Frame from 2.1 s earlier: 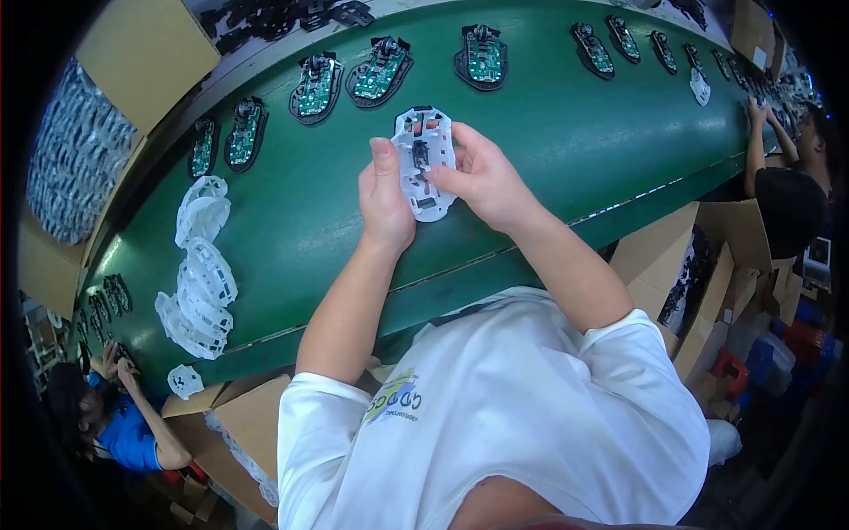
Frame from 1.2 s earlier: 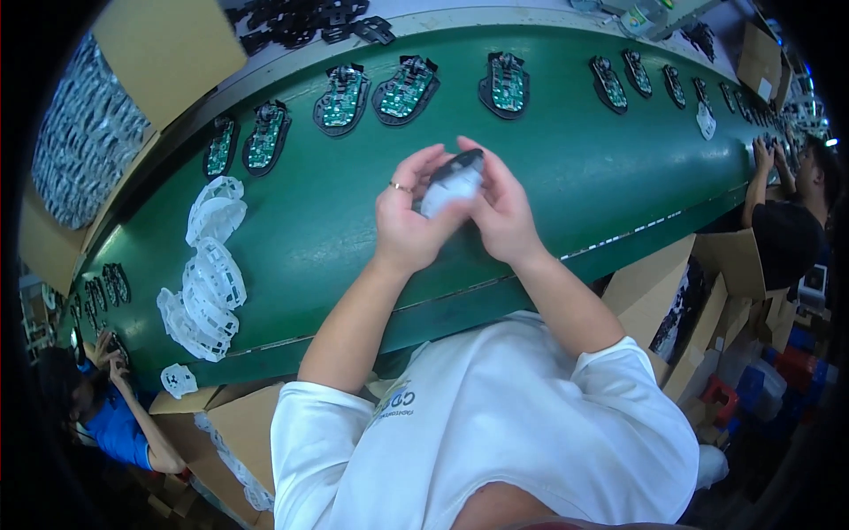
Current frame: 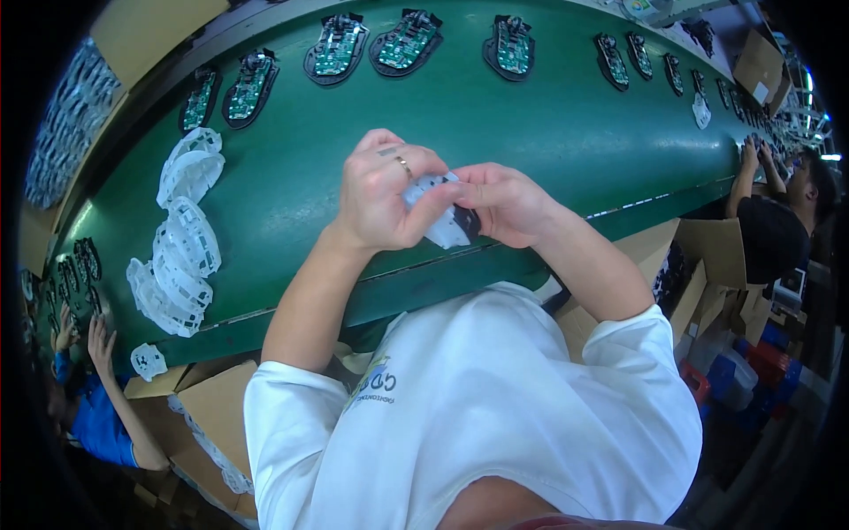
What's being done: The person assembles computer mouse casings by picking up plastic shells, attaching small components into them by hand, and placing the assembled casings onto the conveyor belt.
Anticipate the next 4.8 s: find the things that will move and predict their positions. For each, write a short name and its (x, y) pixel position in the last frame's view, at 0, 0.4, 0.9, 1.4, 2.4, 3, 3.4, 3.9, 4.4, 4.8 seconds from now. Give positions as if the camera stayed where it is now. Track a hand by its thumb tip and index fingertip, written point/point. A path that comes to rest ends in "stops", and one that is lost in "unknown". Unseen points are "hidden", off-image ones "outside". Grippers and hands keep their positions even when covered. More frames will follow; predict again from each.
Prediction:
white mouse shell with black button cover: (442, 209) (433, 201) (424, 197) (422, 188) (410, 152) (427, 178) (600, 123) (637, 149) stops
white plastic mouse shell: (192, 176) (192, 176) (192, 176) (192, 176) (192, 176) (192, 176) (192, 176) (192, 176) (175, 160) (121, 198)
left hand: (456, 191)/(440, 180) (425, 188)/(418, 164) (403, 142)/(410, 165) (398, 158)/(401, 149) (374, 181)/(340, 107) (408, 187)/(374, 189) (407, 191)/(394, 157) (278, 293)/(246, 221) (200, 167)/(154, 142) (139, 178)/(98, 179)
right hand: (455, 178)/(436, 196) (461, 175)/(423, 186) (451, 202)/(435, 218) (451, 205)/(424, 185) (434, 193)/(453, 134) (435, 234)/(487, 117) (606, 130)/(629, 90) (523, 78)/(535, 50) (346, 2)/outside (326, 2)/outside

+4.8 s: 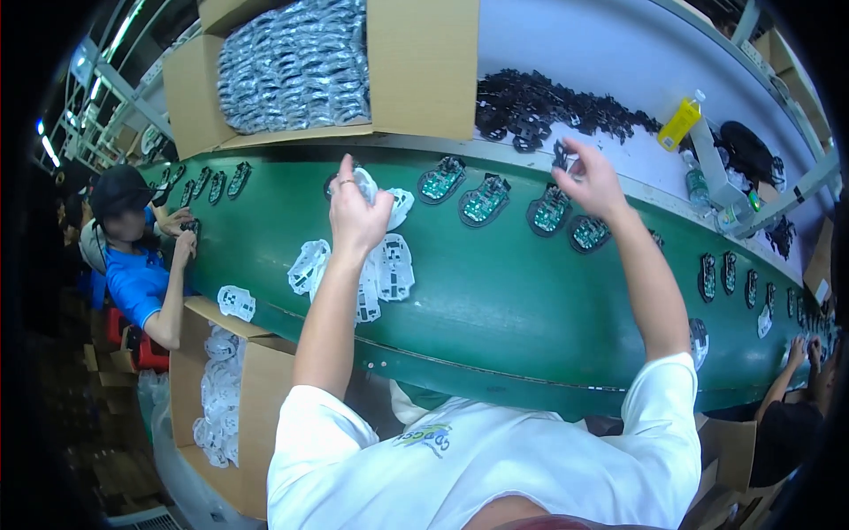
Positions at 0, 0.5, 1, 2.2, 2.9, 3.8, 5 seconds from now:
white plastic mouse shell: (358, 189) (524, 262) (514, 269) (521, 278) (527, 274) (519, 255) (501, 275)
black mouse button cover: (564, 158) (570, 270) (525, 285) (531, 286) (532, 270) (524, 247) hidden
small black plastic insert: hidden hidden hidden hidden hidden (614, 129) (505, 275)
left hand: (382, 191)/(343, 158) (499, 231)/(529, 216) (487, 255)/(508, 235) (526, 277)/(512, 270) (543, 294)/(531, 238) (519, 260)/(518, 235) (480, 238)/(523, 255)
right hand: (558, 175)/(565, 142) (573, 282)/(572, 257) (536, 284)/(520, 283) (537, 298)/(548, 269) (545, 278)/(537, 273) (617, 142)/(614, 128) (522, 284)/(516, 273)

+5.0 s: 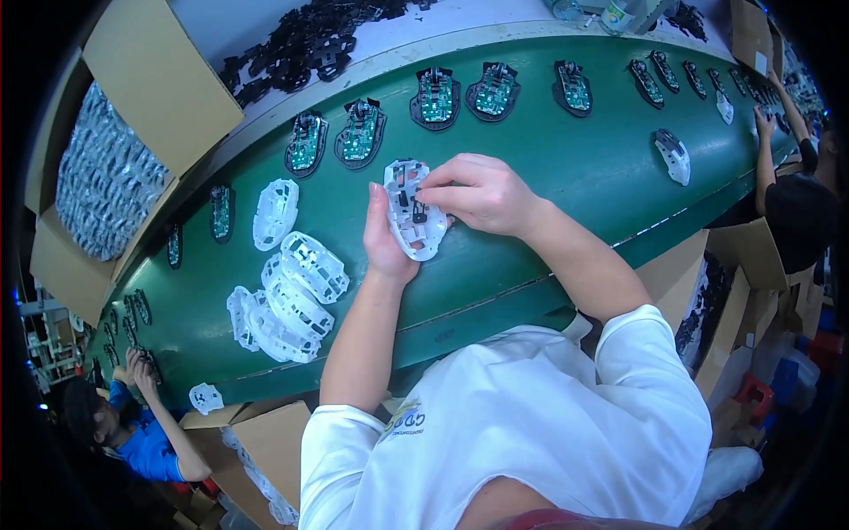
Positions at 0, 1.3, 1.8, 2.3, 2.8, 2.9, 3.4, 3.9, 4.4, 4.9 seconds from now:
white plastic mouse shell: (414, 209) (404, 214) (412, 217) (558, 159) (627, 168) (649, 179) stops
white plastic mouse shell: (206, 397) (206, 397) (206, 397) (206, 397) (206, 397) (206, 397) (206, 397) (206, 397) (273, 326) (409, 206)
pile of white mouse shells: (287, 299) (287, 299) (287, 299) (287, 299) (287, 299) (287, 299) (283, 305) (184, 328) (194, 320) (194, 320)
white plastic mouse shell: (316, 265) (316, 265) (316, 265) (316, 265) (316, 265) (316, 265) (322, 265) (194, 301) (203, 292) (203, 292)
small black plastic insert: (418, 207) (401, 208) (408, 210) hidden hidden hidden hidden hidden hidden hidden
left hand: (366, 185)/(425, 170) (356, 200)/(395, 167) (373, 203)/(402, 167) (404, 210)/(401, 183) (263, 435)/(565, 446) (225, 464)/(595, 521) (346, 299)/(314, 260) (217, 324)/(181, 303) (205, 396)/(194, 387) (405, 241)/(399, 203)
right hand: (443, 203)/(427, 197) (412, 225)/(396, 190) (410, 201)/(399, 195) (561, 144)/(560, 125) (612, 190)/(630, 158) (587, 198)/(586, 175) (439, 238)/(430, 236) (439, 231)/(431, 229) (439, 235)/(433, 232) (444, 179)/(436, 182)

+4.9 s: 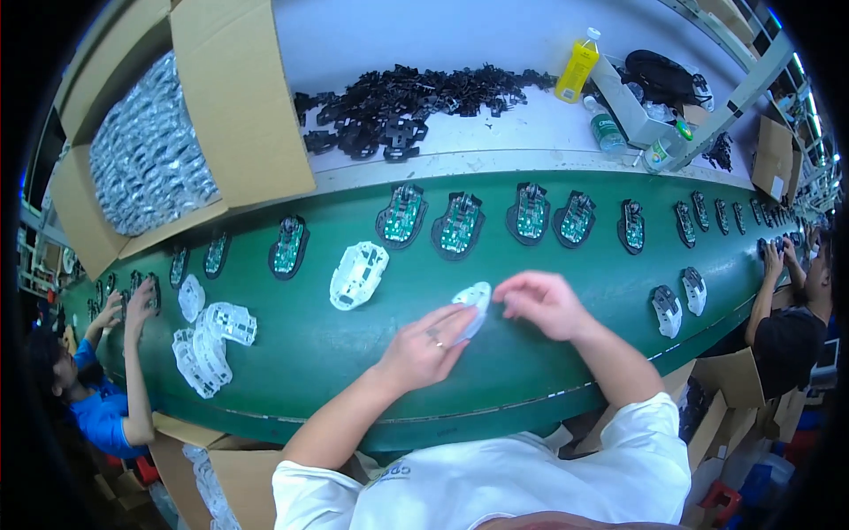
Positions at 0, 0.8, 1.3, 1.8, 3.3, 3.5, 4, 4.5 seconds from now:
white plastic mouse shell: (470, 310) (436, 289) (426, 283) (443, 302) (438, 361) (429, 342) (422, 338) (424, 334)
small black plastic insert: hidden (532, 114) (485, 284) (476, 278) (435, 359) (426, 340) (420, 337) (421, 334)
left hand: (459, 340)/(470, 308) (430, 302)/(416, 269) (419, 280)/(410, 255) (450, 312)/(425, 264) (430, 306)/(466, 324) (405, 302)/(451, 291) (393, 306)/(437, 286) (405, 312)/(432, 282)
right hand: (509, 296)/(499, 295) (532, 116)/(538, 118) (499, 290)/(502, 285) (485, 282)/(484, 276) (453, 358)/(446, 352) (459, 336)/(457, 303) (434, 343)/(435, 290) (422, 338)/(419, 306)

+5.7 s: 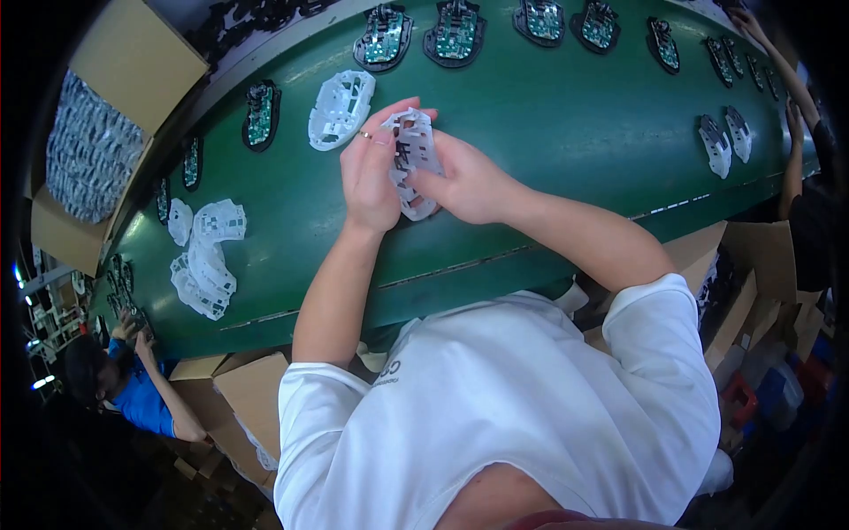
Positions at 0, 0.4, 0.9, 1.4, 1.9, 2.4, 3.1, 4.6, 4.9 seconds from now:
white plastic mouse shell: (414, 164) (404, 149) (389, 132) (339, 155) (375, 147) (409, 163) (384, 145) (371, 178) (373, 181)
black mouse button cover: hidden hidden hidden hidden (270, 9) outside (397, 55) (374, 178) (376, 177)
small black plastic insert: (403, 162) (409, 142) (396, 126) hidden hidden hidden hidden hidden hidden
left hand: (383, 127)/(413, 103) (412, 147)/(398, 112) (389, 134)/(374, 101) (323, 163)/(345, 96) (381, 152)/(373, 111) (434, 206)/(416, 118) (369, 140)/(393, 109) (355, 162)/(374, 136) (359, 166)/(374, 144)
right hand: (411, 176)/(395, 154) (416, 166)/(405, 112) (412, 163)/(404, 102) (412, 184)/(391, 122) (405, 180)/(396, 119) outside (451, 60)/(440, 2) (381, 210)/(378, 118) (383, 211)/(375, 137)

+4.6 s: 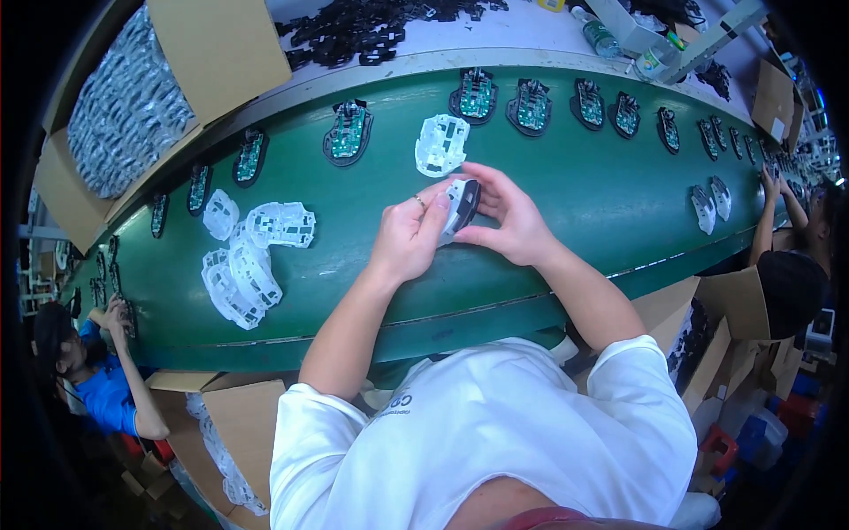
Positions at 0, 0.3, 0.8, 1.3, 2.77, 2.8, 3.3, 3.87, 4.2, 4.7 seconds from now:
white plastic mouse shell: (454, 211) (453, 214) (444, 206) (443, 227) hidden hidden hidden (617, 197) stops
white plastic mouse shell: (281, 224) (281, 224) (281, 224) (281, 224) (281, 224) (281, 224) (291, 208) (325, 213) (307, 192) (323, 211)
black mouse button cover: (467, 207) (465, 208) (450, 201) (445, 217) hidden hidden hidden (612, 181) stops
black mouse button cover: hidden hidden hidden hidden (359, 58) (359, 58) (359, 58) (359, 53) (395, 191) (419, 235)
left hand: (443, 196)/(453, 181) (447, 199)/(453, 187) (427, 189)/(434, 182) (429, 180)/(441, 205) (322, 261)/(312, 225) (312, 264)/(295, 226) (300, 237)/(301, 199) (318, 208)/(318, 191) (286, 184)/(295, 168) (299, 202)/(311, 172)
right hand: (458, 238)/(463, 166) (457, 239)/(454, 183) (442, 235)/(450, 168) (457, 198)/(439, 213) (489, 36)/(484, 27) (487, 28)/(481, 19) (464, 30)/(461, 24) (367, 63)/(357, 56) (413, 183)/(389, 164) (425, 271)/(404, 235)

